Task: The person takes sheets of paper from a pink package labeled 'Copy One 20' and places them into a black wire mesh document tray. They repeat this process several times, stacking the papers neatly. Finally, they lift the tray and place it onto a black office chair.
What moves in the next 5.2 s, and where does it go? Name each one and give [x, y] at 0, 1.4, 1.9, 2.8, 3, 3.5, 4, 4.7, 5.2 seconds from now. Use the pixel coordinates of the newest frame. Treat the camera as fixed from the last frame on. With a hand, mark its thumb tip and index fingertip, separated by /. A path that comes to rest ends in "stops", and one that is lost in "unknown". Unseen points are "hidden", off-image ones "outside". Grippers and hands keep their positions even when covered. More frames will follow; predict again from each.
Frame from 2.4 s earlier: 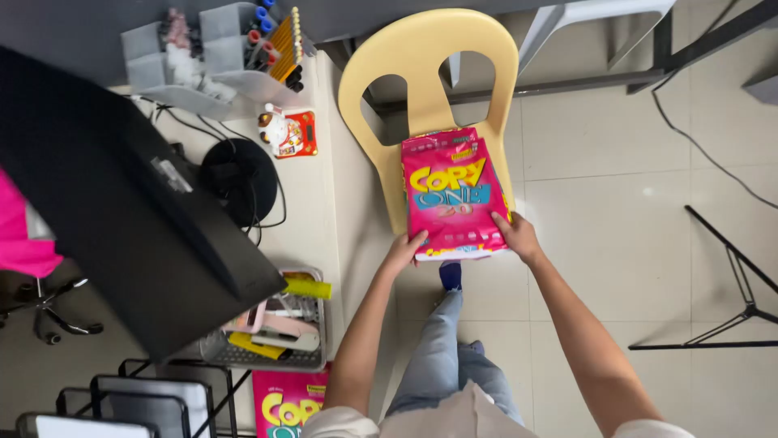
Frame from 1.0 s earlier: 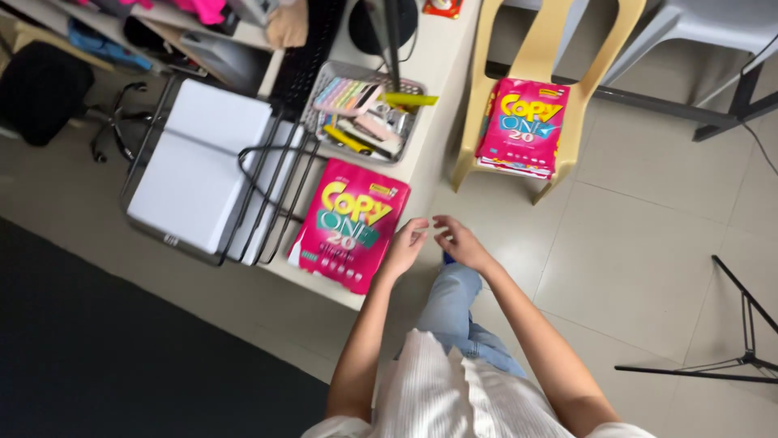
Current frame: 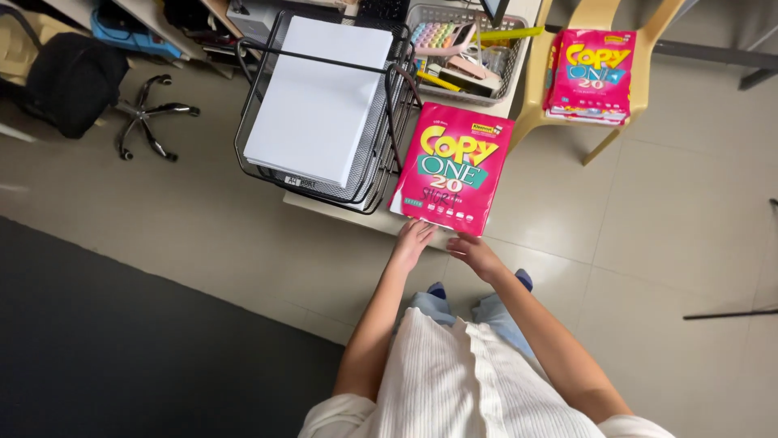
stack of white paper sheets: hidden hidden hidden [431, 236] [426, 238] [423, 260] [451, 207] [464, 181] [456, 201]
left hand: [421, 221]/[425, 218] [421, 213]/[424, 212] [439, 214]/[438, 211] [420, 254]/[418, 249] [412, 262]/[413, 255] [367, 261]/[378, 255] [414, 245]/[409, 237] [428, 194]/[426, 188] [412, 231]/[411, 222]
right hand: [457, 240]/[454, 233] [474, 228]/[466, 225] [475, 229]/[467, 225] [471, 240]/[469, 242] [462, 243]/[462, 237] [455, 286]/[457, 274] [489, 250]/[498, 233] [502, 197]/[502, 191] [494, 230]/[495, 226]

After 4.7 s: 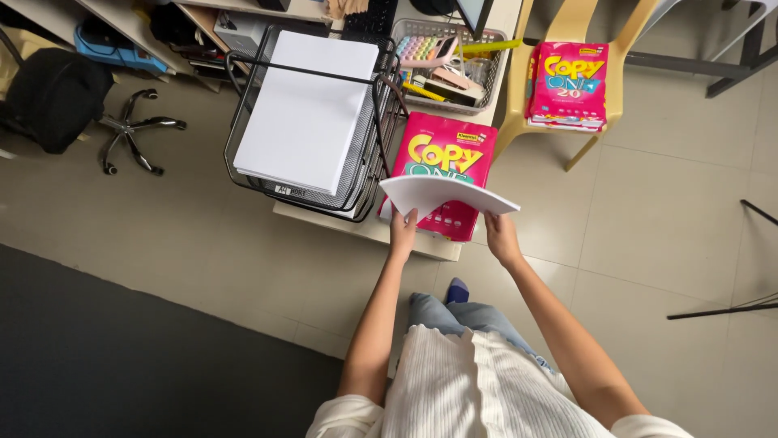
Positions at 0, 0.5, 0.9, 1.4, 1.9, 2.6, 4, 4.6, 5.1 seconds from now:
stack of white paper sheets: [450, 197] [442, 217] [415, 241] [365, 250] [319, 228] [312, 214] [309, 207] hidden hidden
left hand: [416, 210]/[413, 204] [400, 247]/[399, 238] [364, 263]/[368, 253] [316, 263]/[322, 252] [280, 241]/[279, 221] [264, 210]/[271, 197] [276, 198]/[264, 187] [378, 253]/[385, 248] [434, 242]/[434, 236]
right hand: [486, 212]/[486, 206] [479, 244]/[480, 240] [447, 275]/[446, 273] [394, 284]/[395, 278] [354, 244]/[357, 234] [348, 231]/[346, 222] [350, 203]/[358, 201] [423, 252]/[424, 245] [475, 252]/[468, 248]

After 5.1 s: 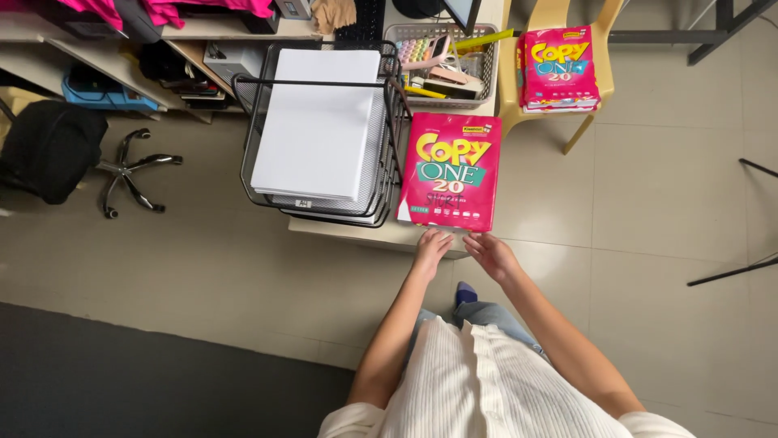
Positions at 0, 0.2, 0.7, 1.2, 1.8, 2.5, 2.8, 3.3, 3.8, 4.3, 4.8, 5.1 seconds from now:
stack of white paper sheets: hidden hidden hidden hidden hidden [438, 246] [427, 252] [397, 282] [373, 283] [364, 276] [315, 247] [307, 233]
left hand: [440, 232]/[438, 226] [445, 228]/[444, 224] [440, 218]/[444, 218] [439, 217]/[442, 217] [448, 214]/[447, 210] [438, 266]/[439, 267] [416, 286]/[418, 288] [337, 299]/[342, 293] [308, 298]/[311, 290] [297, 292]/[300, 280] [274, 287]/[279, 277] [270, 262]/[276, 252]
right hand: [481, 235]/[474, 232] [479, 235]/[472, 226] [485, 219]/[474, 219] [488, 215]/[476, 217] [485, 219]/[470, 217] [482, 250]/[486, 250] [460, 264]/[465, 255] [411, 325]/[421, 301] [386, 328]/[397, 300] [379, 323]/[391, 289] [352, 268]/[353, 252] [352, 270]/[350, 255]

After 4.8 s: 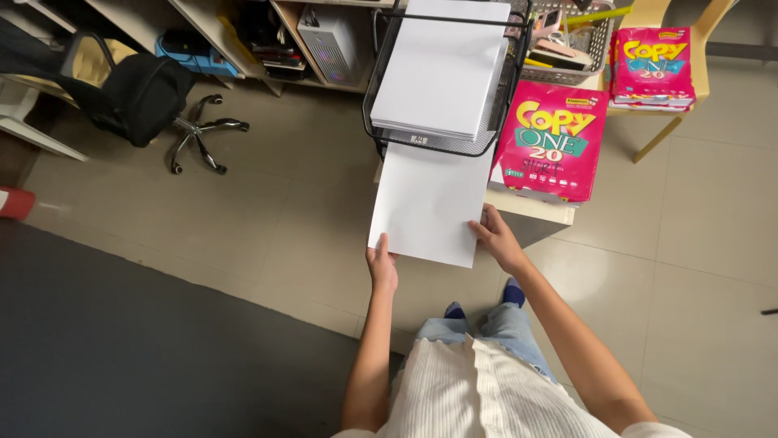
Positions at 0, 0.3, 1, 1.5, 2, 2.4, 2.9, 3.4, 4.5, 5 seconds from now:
stack of white paper sheets: [432, 200] [426, 185] [431, 159] [438, 163] [438, 169] hidden hidden hidden hidden hidden
left hand: [383, 235]/[385, 227] [382, 210]/[384, 204] [422, 172]/[397, 160] [426, 156]/[403, 151] [428, 176]/[421, 167] [502, 206]/[504, 204] [500, 198]/[499, 201] [504, 196]/[505, 196] [532, 196]/[535, 197] [546, 198]/[527, 186]
right hand: [471, 221]/[471, 208] [473, 223]/[468, 210] [482, 165]/[482, 163] [479, 163]/[485, 152] [522, 186]/[521, 177] [563, 218]/[554, 219] [576, 213]/[567, 212] [590, 200]/[583, 200] [596, 197]/[580, 190] [578, 216]/[563, 212]

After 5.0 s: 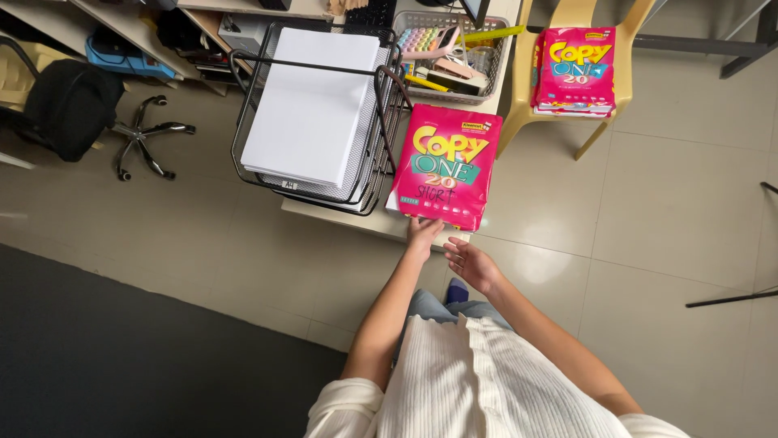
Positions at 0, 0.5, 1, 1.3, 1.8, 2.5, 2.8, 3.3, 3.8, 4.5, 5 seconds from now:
stack of white paper sheets: hidden hidden hidden hidden hidden hidden hidden [427, 239] [407, 245] [396, 260] [379, 275]
left hand: [440, 220]/[426, 207] [435, 216]/[429, 213] [426, 224]/[425, 220] [426, 220]/[427, 216] [427, 209]/[427, 209] [419, 214]/[411, 204] [419, 213]/[412, 207] [411, 251]/[407, 244] [378, 270]/[378, 265] [358, 268]/[368, 261] [292, 270]/[331, 261]
right hand: [460, 243]/[449, 238] [465, 250]/[453, 247] [468, 255]/[456, 251] [470, 260]/[460, 256] [474, 256]/[462, 251] [469, 257]/[458, 253] [466, 255]/[456, 252] [469, 244]/[463, 245] [434, 259]/[436, 252] [423, 280]/[420, 277] [413, 279]/[426, 268]

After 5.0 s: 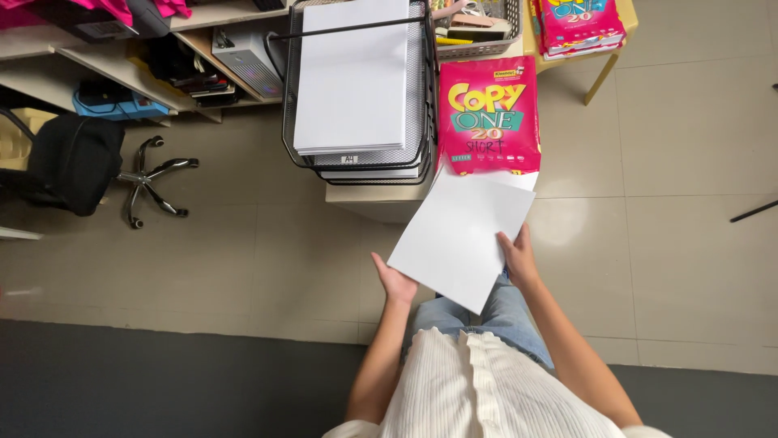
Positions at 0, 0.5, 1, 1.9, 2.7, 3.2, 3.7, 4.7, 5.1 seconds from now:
stack of white paper sheets: [462, 237] [521, 210] [538, 69] [510, 110] [507, 168] [463, 233] [427, 247] [379, 211] [374, 188]
left hand: [372, 252]/[407, 236] [464, 197]/[468, 186] [483, 109]/[478, 107] [475, 131]/[463, 127] [474, 188]/[463, 178] [429, 245]/[418, 229] [390, 262]/[384, 246] [343, 226]/[336, 210] [337, 186]/[333, 172]
right hand: [498, 233]/[507, 220] [566, 212]/[574, 190] [575, 93]/[590, 67] [548, 107]/[547, 104] [542, 182]/[540, 188] [502, 240]/[498, 231] [476, 247]/[470, 236] [419, 206]/[415, 194] [420, 209]/[414, 197]

